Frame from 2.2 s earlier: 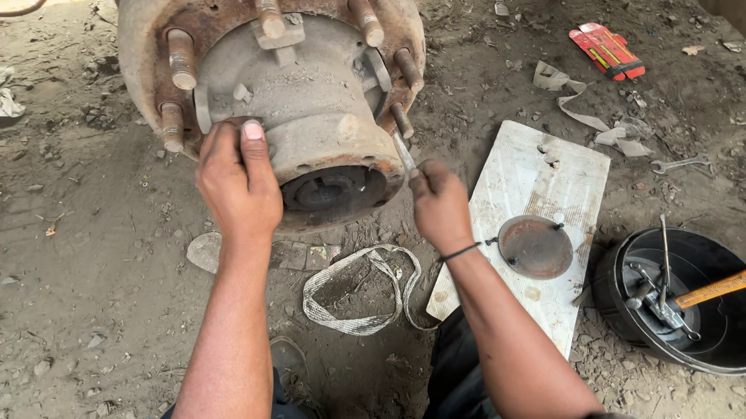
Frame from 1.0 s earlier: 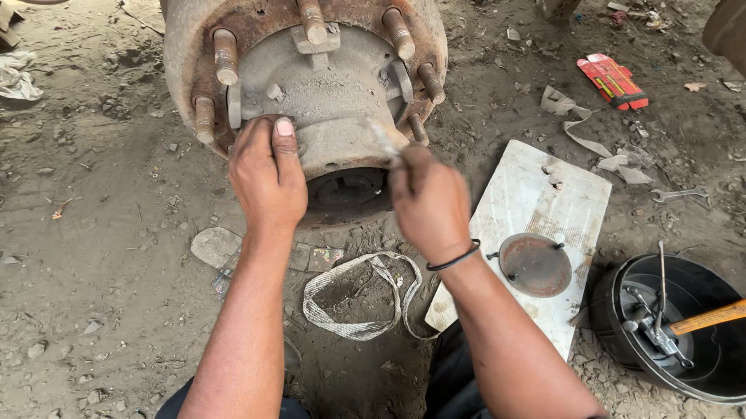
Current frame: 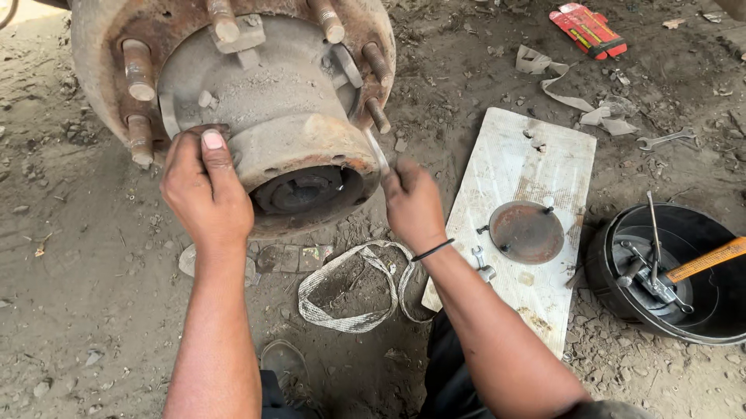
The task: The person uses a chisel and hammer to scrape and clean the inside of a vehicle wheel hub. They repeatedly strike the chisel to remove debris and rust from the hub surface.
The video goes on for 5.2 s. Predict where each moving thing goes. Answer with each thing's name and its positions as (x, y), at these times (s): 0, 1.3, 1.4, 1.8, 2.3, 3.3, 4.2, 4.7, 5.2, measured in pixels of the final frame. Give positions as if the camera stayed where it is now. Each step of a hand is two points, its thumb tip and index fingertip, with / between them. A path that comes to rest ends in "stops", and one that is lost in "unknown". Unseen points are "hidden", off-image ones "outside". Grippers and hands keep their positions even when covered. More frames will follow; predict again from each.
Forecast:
flat metal scraper blade with black handle: (386, 170) (382, 212) (397, 189) (423, 197) (413, 133) (424, 145) (408, 180) (423, 161) (410, 178)
left hand: (211, 135)/(219, 141) (212, 128)/(217, 140) (213, 131)/(219, 141) (224, 124)/(229, 141) (239, 108)/(242, 128) (239, 110)/(240, 124) (240, 109)/(240, 127) (232, 111)/(236, 126) (228, 120)/(235, 140)
right hand: (388, 176)/(391, 190) (379, 201)/(376, 209) (392, 188)/(391, 198) (419, 200)/(418, 196) (426, 138)/(420, 136) (428, 152)/(423, 155) (424, 172)/(417, 171) (421, 175)/(418, 173) (415, 182)/(412, 182)

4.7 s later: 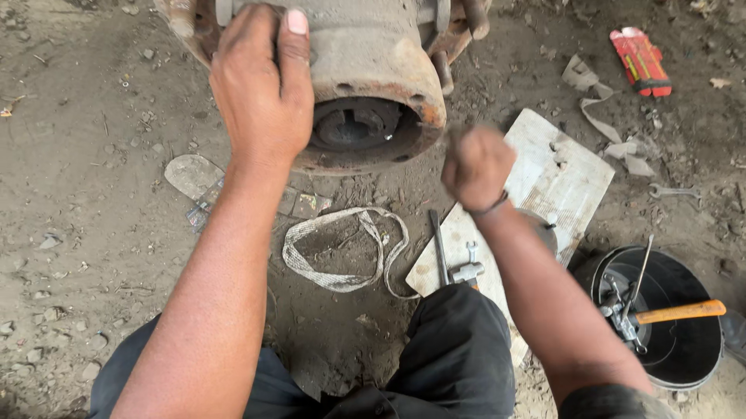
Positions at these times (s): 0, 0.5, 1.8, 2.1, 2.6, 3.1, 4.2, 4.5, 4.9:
flat metal scraper blade with black handle: (455, 142) (436, 155) (456, 136) (457, 140) (417, 170) (417, 166) (394, 181) (392, 185) (403, 177)
left hand: (293, 14)/(286, 35) (282, 24)/(279, 51) (293, 17)/(286, 47) (293, 21)/(283, 47) (296, 20)/(288, 48) (298, 26)/(291, 49) (299, 25)/(290, 33) unknown
right hand: (448, 156)/(447, 153) (440, 161)/(438, 160) (464, 136)/(460, 135) (457, 143)/(453, 143) (430, 176)/(428, 172) (408, 172)/(410, 179) (398, 179)/(394, 184) (393, 184)/(391, 186) (397, 175)/(400, 186)

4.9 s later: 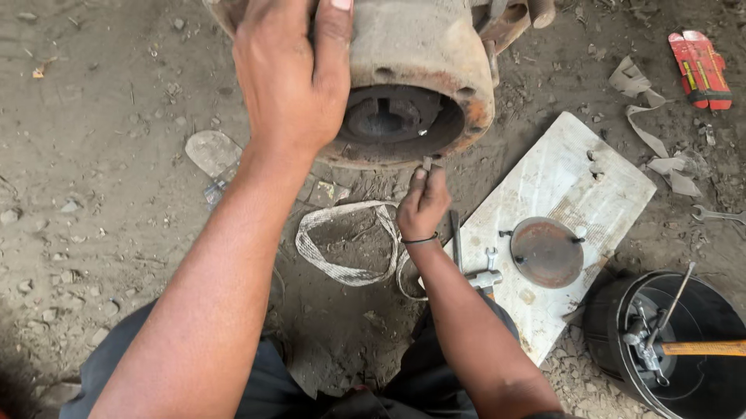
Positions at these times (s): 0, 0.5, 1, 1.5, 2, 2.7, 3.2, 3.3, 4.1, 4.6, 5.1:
flat metal scraper blade with black handle: (425, 175) (387, 189) (426, 199) (422, 182) (456, 174) (405, 183) (397, 202) (391, 197) (431, 220) (494, 141) (488, 143)
left hand: outside/(330, 4) outside/(328, 12) outside/(337, 25) outside/(349, 24) outside/(348, 24) outside/(339, 27) outside/(328, 21) outside/(326, 18) outside/(331, 37) (360, 42)/outside outside/(348, 3)
right hand: (420, 172)/(422, 183) (384, 183)/(385, 196) (428, 218)/(426, 203) (415, 226)/(421, 185) (456, 177)/(457, 176) (408, 185)/(407, 189) (399, 200)/(397, 198) (393, 202)/(389, 194) (432, 208)/(412, 212) (493, 137)/(496, 125) (480, 133)/(479, 128)

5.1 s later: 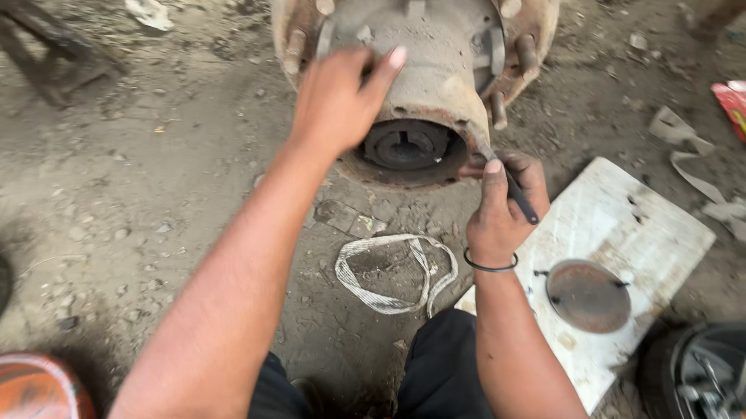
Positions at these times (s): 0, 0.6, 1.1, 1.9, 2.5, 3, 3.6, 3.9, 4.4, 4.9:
flat metal scraper blade with black handle: (504, 173) (523, 187) (512, 198) (481, 196) (470, 190) (479, 196) (469, 185) (448, 180) (419, 174) (452, 184)
left hand: (408, 59)/(385, 67) (498, 78)/(484, 88) (508, 78)/(505, 73) (487, 78)/(480, 74) (490, 76)/(476, 77) (492, 75)/(477, 75) stops
right hand: (495, 164)/(495, 161) (524, 165)/(504, 171) (510, 174)/(494, 179) (484, 160)/(478, 162) (475, 159)/(467, 163) (481, 160)/(474, 163) (470, 158)/(466, 160) (448, 152)/(444, 156) (438, 143)/(433, 149) (447, 146)/(440, 152)

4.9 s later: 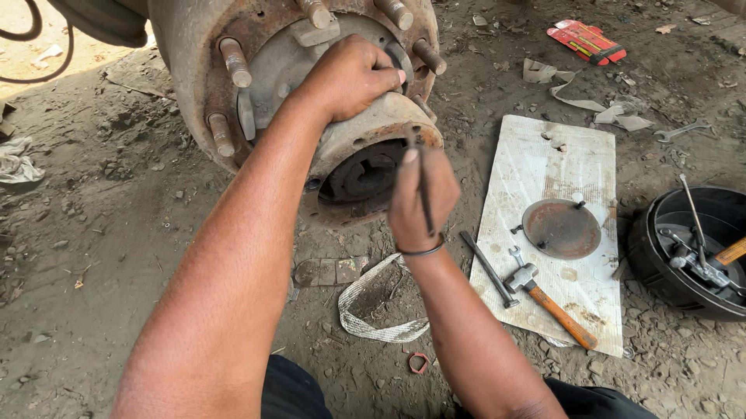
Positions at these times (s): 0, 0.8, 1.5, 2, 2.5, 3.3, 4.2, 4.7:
flat metal scraper blade with black handle: (422, 184) (450, 161) (425, 162) (444, 177) (455, 141) (450, 147) (414, 183) (406, 170)
left hand: (402, 76)/(386, 88) (402, 76)/(390, 86) (415, 60)/(373, 94) (416, 59)/(374, 95) (418, 56)/(377, 96) (424, 53)/(375, 95) (421, 60)/(377, 101) (416, 59)/(388, 101)
right hand: (402, 154)/(397, 162) (438, 136)/(423, 147) (417, 134)/(403, 155) (418, 136)/(409, 149) (429, 121)/(423, 147) (416, 129)/(413, 148) (399, 145)/(403, 172) (396, 146)/(396, 170)

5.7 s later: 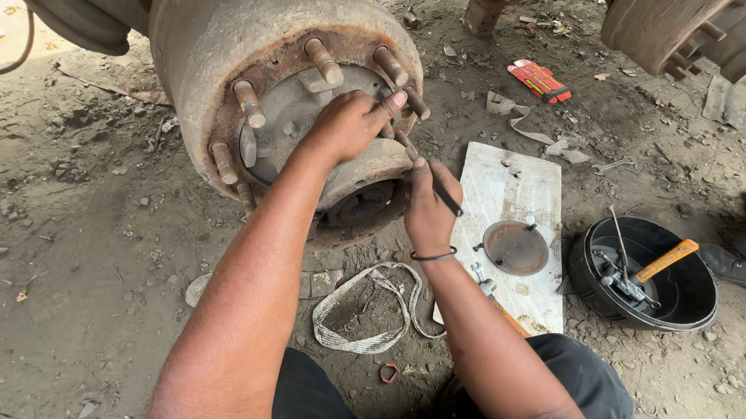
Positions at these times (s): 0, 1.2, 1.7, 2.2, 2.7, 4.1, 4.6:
flat metal scraper blade with black handle: (430, 176) (420, 188) (422, 174) (394, 184) (449, 145) (417, 137) (451, 125)
left hand: (403, 96)/(377, 131) (399, 90)/(373, 132) (394, 86)/(374, 133) (393, 82)/(371, 132) (396, 81)/(373, 130) (378, 66)/(378, 117) (394, 65)/(382, 115)
right hand: (411, 161)/(403, 182) (395, 164)/(393, 178) (406, 158)/(402, 173) (384, 160)/(387, 175) (445, 137)/(440, 153) (407, 137)/(413, 143) (427, 125)/(437, 122)

